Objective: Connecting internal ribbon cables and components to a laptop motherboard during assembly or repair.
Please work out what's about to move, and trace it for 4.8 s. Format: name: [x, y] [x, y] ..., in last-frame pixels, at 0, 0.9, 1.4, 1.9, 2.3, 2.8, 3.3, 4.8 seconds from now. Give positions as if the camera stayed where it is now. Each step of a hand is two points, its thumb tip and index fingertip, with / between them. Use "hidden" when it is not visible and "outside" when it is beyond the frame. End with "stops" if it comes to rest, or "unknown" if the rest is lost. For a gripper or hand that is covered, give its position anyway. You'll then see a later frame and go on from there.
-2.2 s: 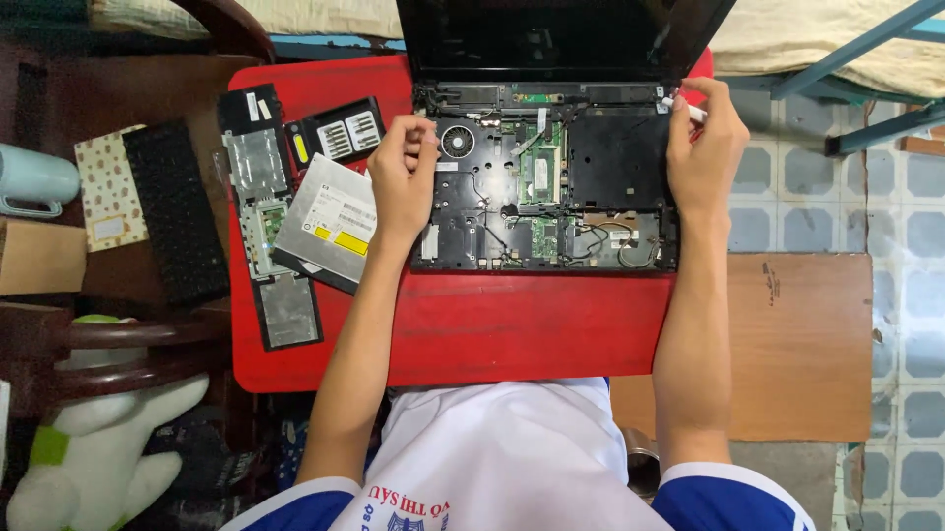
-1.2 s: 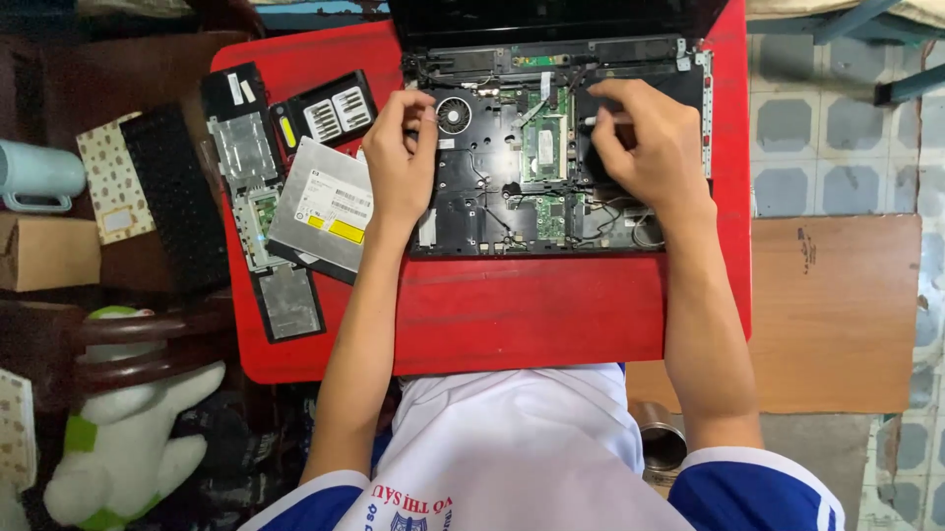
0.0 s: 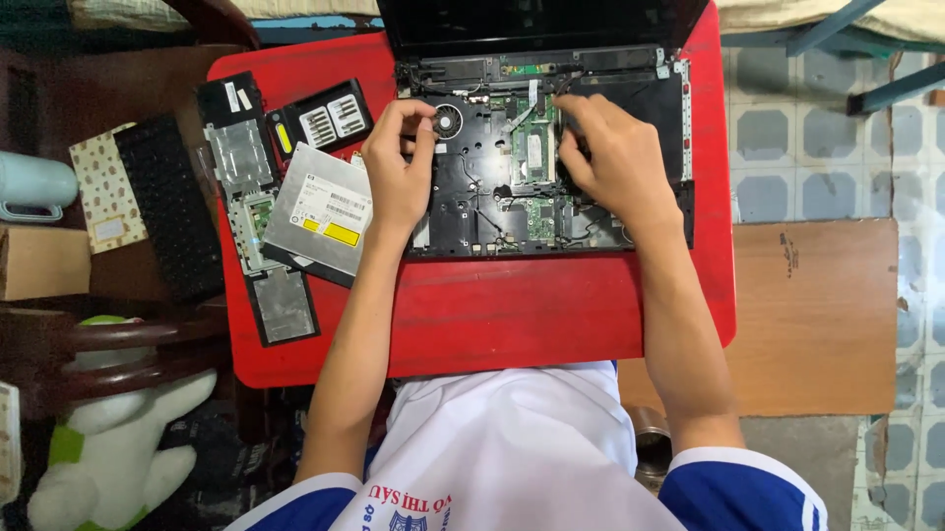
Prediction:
left hand: [424, 121]/[434, 119] [426, 119]/[434, 117] [414, 115]/[421, 109] [379, 110]/[388, 102] [379, 111]/[386, 102] [384, 109]/[386, 101] stops
right hand: [574, 131]/[557, 102] [566, 126]/[549, 94] [568, 129]/[554, 76] [566, 125]/[556, 87] [564, 126]/[555, 111] [531, 176]/[525, 170] stops

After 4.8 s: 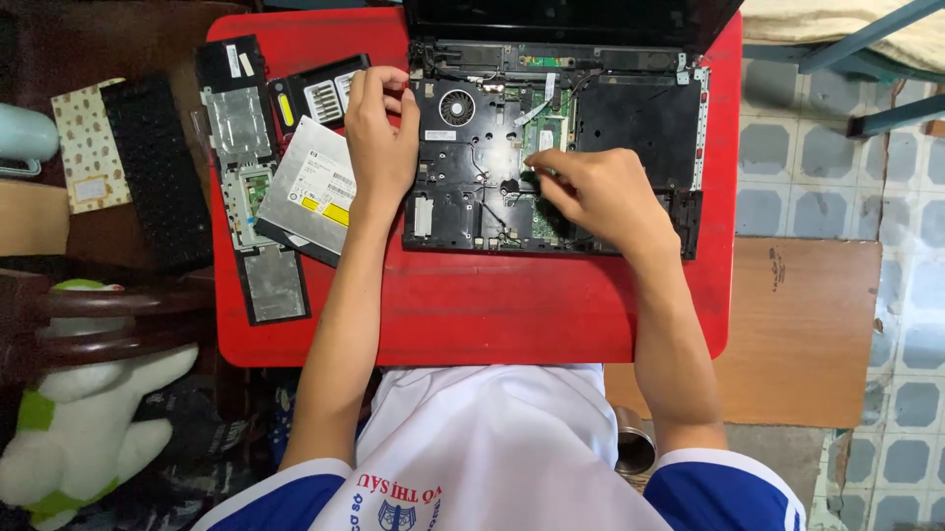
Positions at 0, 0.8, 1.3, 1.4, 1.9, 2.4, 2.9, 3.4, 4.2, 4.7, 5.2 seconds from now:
small white screwdriver: [549, 178] [564, 179] [567, 179] [566, 182] [566, 184] [559, 187] [567, 184] [561, 184] [559, 187] [562, 190] [557, 196]
right hand: [546, 175]/[535, 165] [546, 182]/[529, 143] [550, 186]/[532, 167] [555, 189]/[529, 163] [552, 181]/[539, 173] [547, 179]/[540, 179] [552, 190]/[533, 167] [541, 186]/[533, 178] [550, 172]/[536, 167] [554, 196]/[524, 174] [548, 199]/[519, 183]

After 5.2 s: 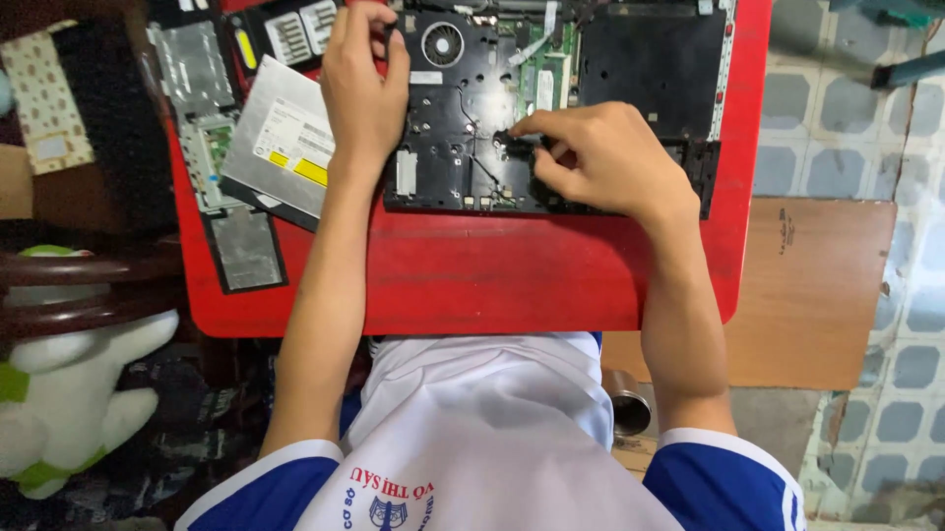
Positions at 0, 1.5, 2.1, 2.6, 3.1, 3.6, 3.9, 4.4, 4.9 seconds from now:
small white screwdriver: [558, 149] [570, 153] [565, 154] [566, 155] [565, 153] [566, 155] [565, 156] [576, 157] [578, 157]
right hand: [547, 153]/[516, 134] [547, 157]/[538, 150] [549, 168]/[526, 146] [538, 151]/[532, 153] [544, 171]/[522, 148] [543, 158]/[525, 145] [554, 167]/[522, 143] [571, 164]/[536, 151] [570, 166]/[535, 156]

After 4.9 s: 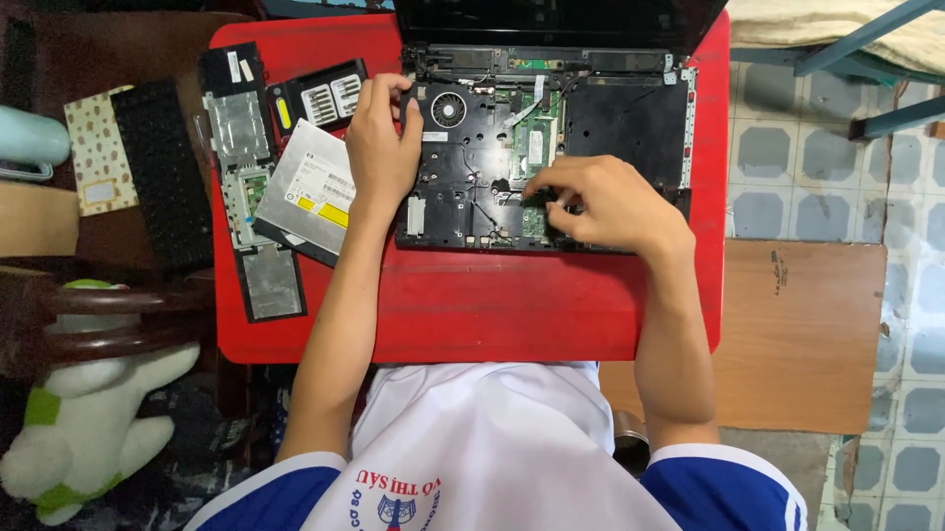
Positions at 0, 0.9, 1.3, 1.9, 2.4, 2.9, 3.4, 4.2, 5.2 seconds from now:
small white screwdriver: [564, 199] [574, 190] [575, 185] [571, 182] [559, 197] [561, 175] hidden hidden hidden
left hand: [410, 104]/[409, 91] [410, 101]/[405, 87] [410, 103]/[405, 85] [433, 97]/[408, 85] [411, 97]/[396, 80] [442, 125]/[445, 111] [410, 95]/[424, 94] [394, 93]/[383, 65] [401, 102]/[396, 71]
right hand: [557, 206]/[527, 198] [555, 194]/[538, 183] [548, 196]/[533, 181] [549, 181]/[535, 169] [540, 205]/[524, 173] [533, 184]/[548, 199] [546, 445]/[537, 409] [501, 426]/[507, 419] [474, 398]/[463, 387]

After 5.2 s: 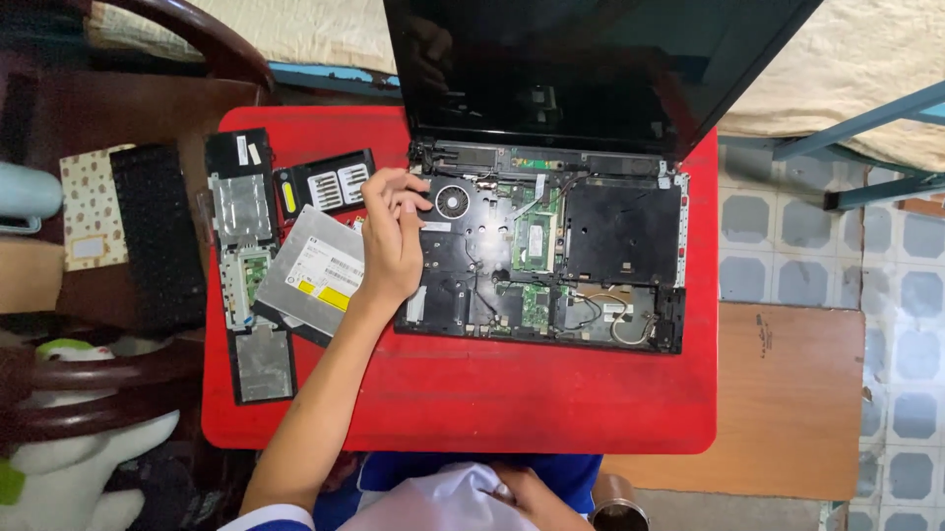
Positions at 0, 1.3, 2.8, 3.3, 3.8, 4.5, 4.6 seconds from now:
small white screwdriver: hidden [628, 318] [580, 309] [574, 309] [568, 308] [549, 303] [543, 310]
left hand: [408, 203]/[405, 176] [451, 221]/[455, 205] [435, 210]/[435, 193] [429, 207]/[430, 185] [438, 209]/[431, 175] [452, 228]/[438, 175] [451, 228]/[438, 177]
right hand: [471, 493]/[458, 476] [581, 326]/[574, 287] [545, 317]/[579, 317] [551, 326]/[550, 310] [539, 306]/[542, 304] [524, 309]/[520, 302] [517, 319]/[512, 312]

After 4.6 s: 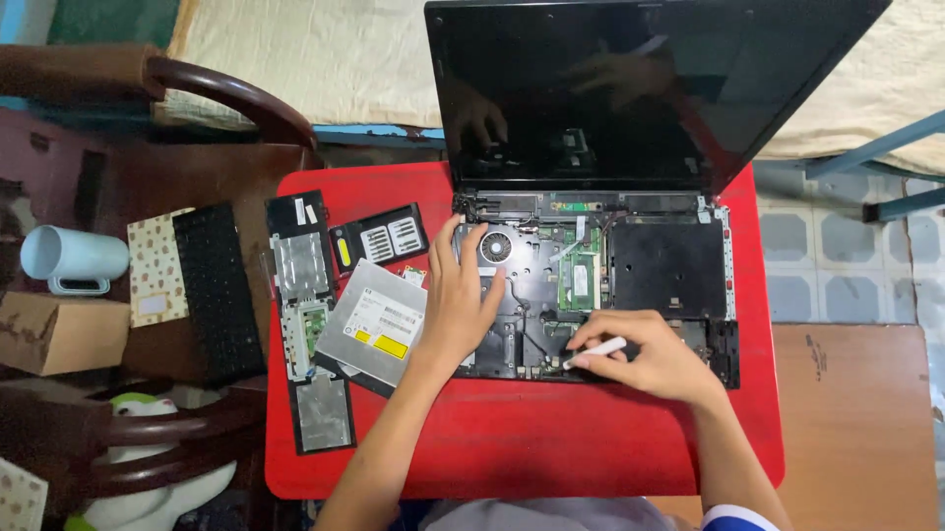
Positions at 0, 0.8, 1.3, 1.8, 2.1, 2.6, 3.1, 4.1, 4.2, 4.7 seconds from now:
small white screwdriver: [598, 351] [635, 331] [662, 318] [629, 352] hidden hidden hidden hidden hidden hidden
left hand: [500, 273]/[486, 227] [501, 269]/[485, 226] [501, 264]/[484, 226] [493, 253]/[473, 217] [477, 244]/[459, 212] [475, 243]/[464, 215] [476, 248]/[467, 221] [468, 246]/[457, 216] stops
right hand: [573, 360]/[567, 354] [614, 320]/[610, 317] [627, 318]/[625, 306] [609, 354]/[600, 337] [608, 353]/[614, 361] [617, 359]/[596, 345] [557, 379]/[545, 353] [535, 362]/[536, 363] [541, 358]/[545, 352] [547, 361]/[549, 357]

